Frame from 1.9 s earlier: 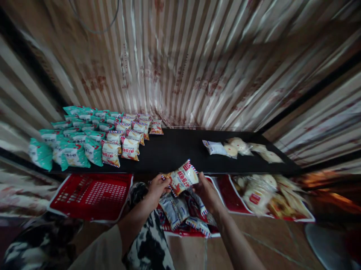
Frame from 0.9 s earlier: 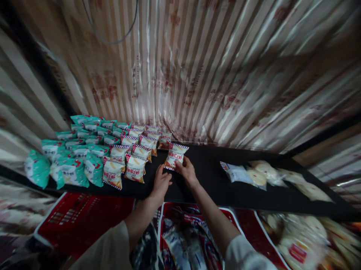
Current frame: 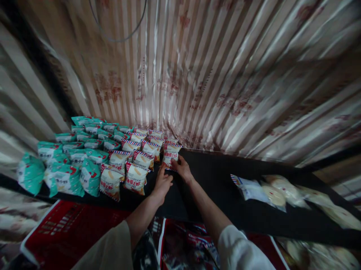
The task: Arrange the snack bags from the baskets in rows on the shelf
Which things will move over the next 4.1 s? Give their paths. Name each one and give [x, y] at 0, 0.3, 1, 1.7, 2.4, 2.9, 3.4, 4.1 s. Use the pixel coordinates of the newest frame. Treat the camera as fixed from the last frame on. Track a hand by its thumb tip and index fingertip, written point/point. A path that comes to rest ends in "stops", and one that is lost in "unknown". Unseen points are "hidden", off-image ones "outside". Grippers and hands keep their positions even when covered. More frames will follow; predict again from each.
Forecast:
white snack bag with striped edges: hidden hidden hidden outside [228, 269] outside [219, 264] [211, 260]
left hand: [172, 177]/[166, 163] [171, 179]/[165, 166] [187, 211]/[189, 206] outside outside outside [217, 268]/[212, 256] [196, 257]/[202, 231]
right hand: [172, 160]/[173, 156] [172, 160]/[175, 155] [196, 201]/[193, 194] outside outside outside unknown

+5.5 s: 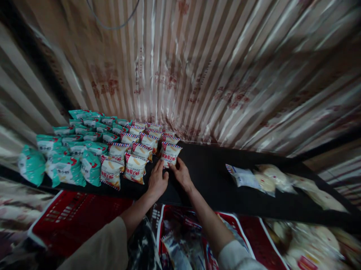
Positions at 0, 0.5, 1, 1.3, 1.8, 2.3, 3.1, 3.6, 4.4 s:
white snack bag with striped edges: hidden hidden hidden [238, 244] [232, 242] [241, 249] [204, 236] [187, 204] [169, 167]
left hand: [166, 173]/[164, 161] [163, 174]/[163, 162] [164, 177]/[163, 164] [171, 191]/[175, 182] [189, 226]/[195, 221] [192, 240]/[199, 235] [184, 233]/[185, 223] [173, 211]/[172, 200] [161, 185]/[161, 172]

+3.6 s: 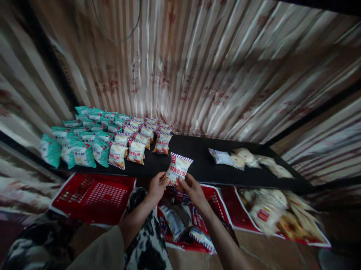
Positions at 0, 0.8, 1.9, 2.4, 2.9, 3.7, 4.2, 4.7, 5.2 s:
white snack bag with striped edges: [177, 170] [164, 148] stops
white snack bag with striped edges: hidden hidden hidden hidden [183, 218] [196, 195] [188, 191] [171, 190] [170, 186]
left hand: [168, 179]/[167, 173] [158, 164]/[158, 155] [158, 168]/[158, 156] [161, 177]/[166, 170] [172, 218]/[177, 216] [169, 210]/[176, 207] [179, 202]/[177, 196] [172, 197]/[170, 185] [169, 194]/[172, 173]
right hand: [179, 178]/[177, 174] [165, 156]/[166, 151] [165, 156]/[167, 153] [173, 168]/[175, 162] [185, 229]/[180, 212] [209, 195]/[206, 190] [206, 196]/[204, 192] [187, 199]/[193, 189] [175, 197]/[176, 182]

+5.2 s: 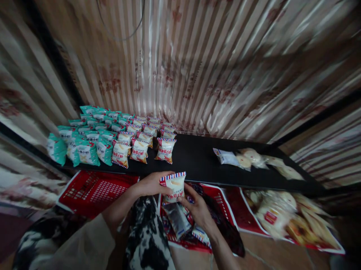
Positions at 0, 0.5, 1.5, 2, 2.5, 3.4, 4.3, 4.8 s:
white snack bag with striped edges: [173, 186] [173, 159] [165, 160] stops
left hand: [172, 194]/[175, 173] [158, 172]/[159, 165] [157, 181]/[160, 169] [157, 180]/[160, 168] [149, 183]/[152, 168] [138, 176]/[138, 160] [135, 146]/[141, 140] [133, 148]/[141, 144]
right hand: [179, 197]/[180, 182] [173, 165]/[177, 160] [164, 166]/[170, 159] [163, 168]/[170, 161] [163, 158]/[163, 148] [140, 144]/[138, 144] [141, 147]/[141, 140] [168, 157]/[179, 147]

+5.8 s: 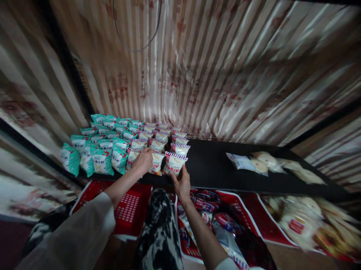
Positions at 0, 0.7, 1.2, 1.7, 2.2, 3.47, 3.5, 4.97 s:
left hand: [150, 156]/[155, 151] [167, 158]/[168, 148] [168, 157]/[168, 150] [167, 156]/[168, 153] [166, 157]/[167, 155] [166, 156]/[167, 155] [166, 156]/[167, 155] [167, 155]/[169, 152]
right hand: [172, 171]/[182, 164] [172, 172]/[182, 164] [173, 173]/[181, 164] [172, 173]/[181, 164] [183, 166]/[186, 161] [183, 151]/[183, 146] [183, 151]/[183, 146] [183, 145]/[182, 142]

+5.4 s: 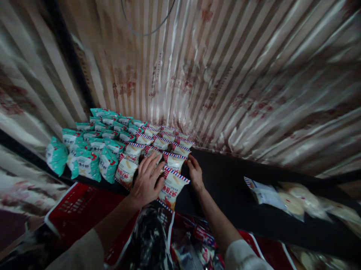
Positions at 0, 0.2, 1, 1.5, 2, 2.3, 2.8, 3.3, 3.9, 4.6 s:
white snack bag with striped edges: [172, 187] [171, 188] [169, 180] [170, 180] [172, 182] stops
left hand: [161, 178]/[166, 165] [152, 196]/[157, 184] [148, 204]/[152, 190] [161, 202]/[168, 194] [160, 201]/[168, 194] stops
right hand: [188, 161]/[188, 155] [191, 162]/[191, 158] [170, 188]/[176, 180] [171, 190]/[177, 181] [194, 157]/[194, 151] [171, 133]/[169, 130] [168, 135]/[168, 136] [165, 130]/[165, 132] [167, 130]/[168, 133] [164, 131]/[166, 129]

